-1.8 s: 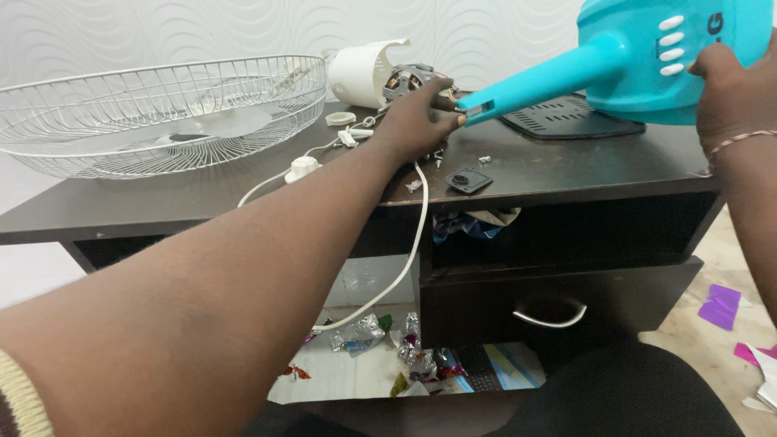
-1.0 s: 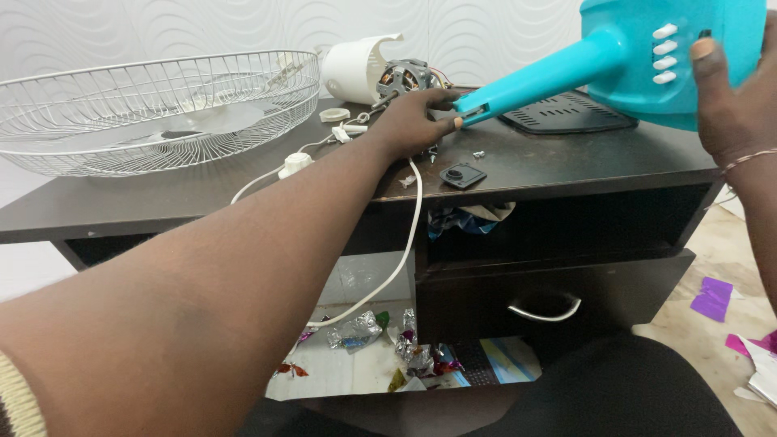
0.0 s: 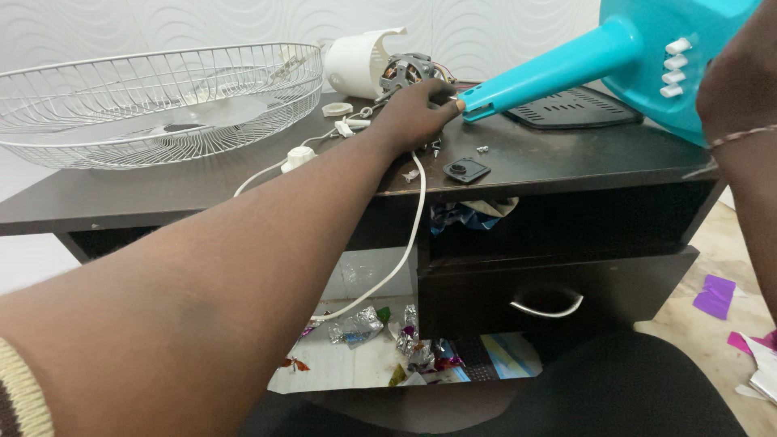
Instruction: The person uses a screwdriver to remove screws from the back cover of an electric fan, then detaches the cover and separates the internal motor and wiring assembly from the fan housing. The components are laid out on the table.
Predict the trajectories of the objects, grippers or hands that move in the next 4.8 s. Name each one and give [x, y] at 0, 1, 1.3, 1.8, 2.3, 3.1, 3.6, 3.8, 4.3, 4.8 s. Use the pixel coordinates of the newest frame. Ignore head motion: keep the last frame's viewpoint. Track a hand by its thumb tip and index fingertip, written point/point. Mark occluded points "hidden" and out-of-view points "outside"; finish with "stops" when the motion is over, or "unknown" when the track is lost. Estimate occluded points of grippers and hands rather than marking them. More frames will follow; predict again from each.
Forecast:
turquoise fan base with neck: [658, 58] outside stops
yellow screwdriver: hidden [453, 104] [450, 130] [437, 130] stops
left hand: [460, 108]/[451, 94] [439, 88]/[430, 85] [439, 109]/[433, 106] [436, 109]/[431, 106] [443, 99]/[439, 91] [448, 69]/[439, 54] [449, 70]/[437, 63] stops
right hand: [731, 35]/[729, 37] [461, 113]/[457, 103] [455, 127]/[449, 116] [454, 91]/[454, 81] [466, 67]/[469, 64] [470, 94]/[485, 85] [477, 98]/[490, 90] [477, 97]/[479, 83] [475, 97]/[481, 96] [505, 39]/[512, 44]

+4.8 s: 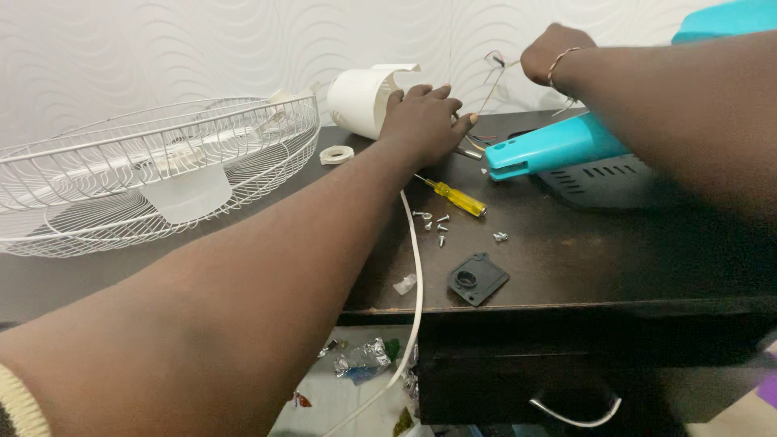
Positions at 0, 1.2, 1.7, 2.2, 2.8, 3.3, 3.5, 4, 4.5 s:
left hand: [472, 120]/[456, 108] [468, 140]/[454, 117] [475, 139]/[461, 111] [486, 144]/[461, 107] stops
right hand: [544, 59]/[552, 64] outside [494, 48]/[492, 54] [496, 130]/[494, 130] [496, 123]/[495, 125] [502, 110]/[503, 125] [502, 110]/[501, 124] [502, 114]/[497, 117] [508, 86]/[511, 101]

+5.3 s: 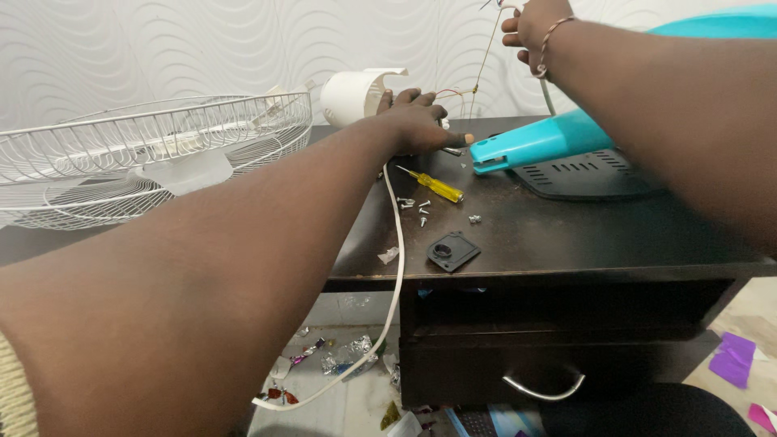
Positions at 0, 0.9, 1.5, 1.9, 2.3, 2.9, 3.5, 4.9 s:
left hand: [471, 143]/[444, 113] [471, 142]/[445, 113] [471, 140]/[444, 113] [474, 139]/[446, 115] [475, 137]/[446, 112] [474, 135]/[447, 111] [473, 134]/[445, 112] [467, 113]/[465, 107]
right hand: [533, 11]/[514, 15] [517, 8]/[504, 9] [499, 29]/[486, 27] [484, 71]/[476, 60] [489, 95]/[484, 87] [525, 130]/[515, 127] [460, 79]/[451, 71] [459, 115]/[463, 112]

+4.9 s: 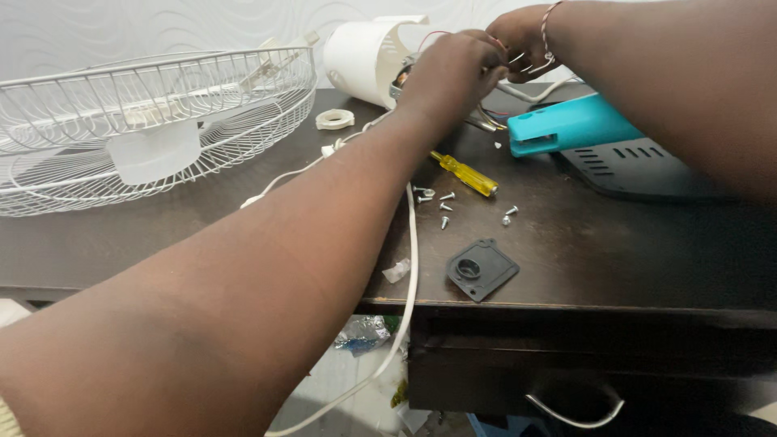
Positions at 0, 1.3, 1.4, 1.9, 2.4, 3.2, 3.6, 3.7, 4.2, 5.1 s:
white capacitor with thin wires: hidden hidden hidden hidden hidden [490, 37] [479, 36] [474, 35] [477, 43] [490, 65]
metal fan motor: [408, 80] [411, 84] [410, 83] [416, 82] [407, 78] [439, 98] stops
left hand: [503, 73]/[500, 65] [515, 106]/[505, 93] [514, 105]/[505, 91] [518, 92]/[512, 84] [493, 67]/[495, 60] [381, 45]/[374, 34] [374, 114]/[363, 111] [370, 126]/[363, 132] [357, 127]/[355, 122] [371, 71]/[388, 85]
right hand: [489, 72]/[493, 68] [563, 117]/[567, 116] [562, 116]/[564, 116] [492, 52]/[493, 54] [513, 9]/[512, 12] outside unknown

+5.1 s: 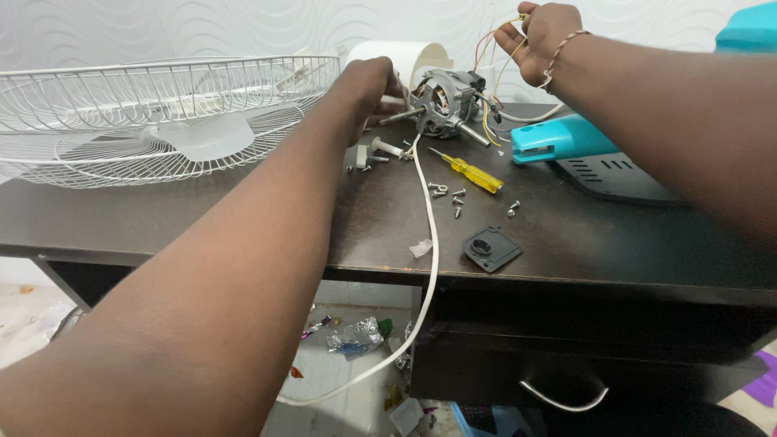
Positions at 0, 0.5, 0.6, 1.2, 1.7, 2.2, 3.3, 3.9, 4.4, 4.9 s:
white capacitor with thin wires: [489, 83] [486, 82] [488, 84] [497, 100] [498, 99] [499, 100] [504, 113] [517, 12] [515, 57] [515, 147]
metal fan motor: [447, 103] [447, 103] [447, 103] [447, 103] [447, 103] [446, 105] [469, 134] stops
left hand: [388, 77]/[401, 90] [373, 72]/[391, 81] [375, 69]/[390, 80] [377, 51]/[370, 53] [376, 56]/[369, 49] [374, 55]/[379, 61] [375, 26]/[372, 29] [406, 18]/[413, 17] [503, 34]/[474, 40] [539, 138]/[516, 89]
right hand: [535, 18]/[519, 10] [517, 3]/[510, 9] [516, 9]/[509, 9] [472, 56]/[462, 54] [488, 82]/[491, 72] [420, 77]/[446, 72] [494, 1]/[488, 1] outside outside outside

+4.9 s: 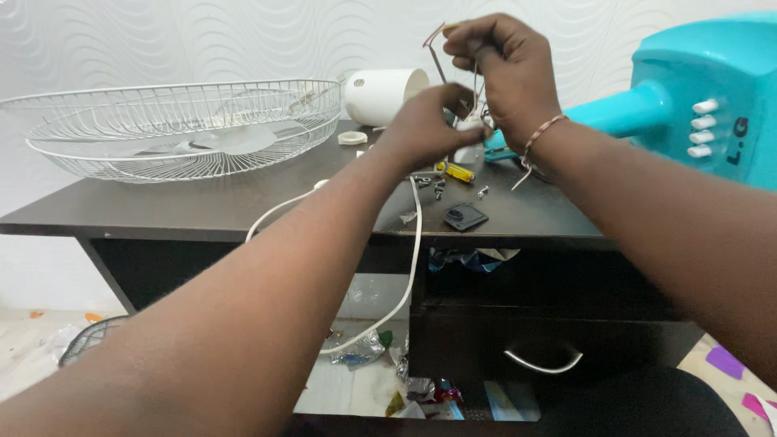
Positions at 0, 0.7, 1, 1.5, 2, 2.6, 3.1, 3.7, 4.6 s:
turquoise fan base with neck: [686, 103] [686, 103] [686, 103] [629, 108] [628, 111] [638, 101] [572, 106] [579, 109] [579, 109]
white capacitor with thin wires: [469, 140] [429, 113] [445, 89] [435, 120] [432, 138] [424, 137] [419, 126] [442, 122] [647, 108]
left hand: [483, 133]/[467, 104] [416, 77]/[419, 85] [422, 52]/[431, 59] [423, 76]/[432, 86] [421, 99]/[432, 108] [408, 98]/[420, 106] [401, 91]/[409, 98] [418, 87]/[430, 91] [485, 111]/[465, 116]
right hand: [469, 42]/[456, 41] [434, 131]/[456, 75] [452, 120]/[453, 80] [658, 66]/[689, 32] [658, 126]/[695, 111] [559, 76]/[591, 61] [473, 109]/[483, 93] [472, 128]/[493, 106] [678, 98]/[645, 113]

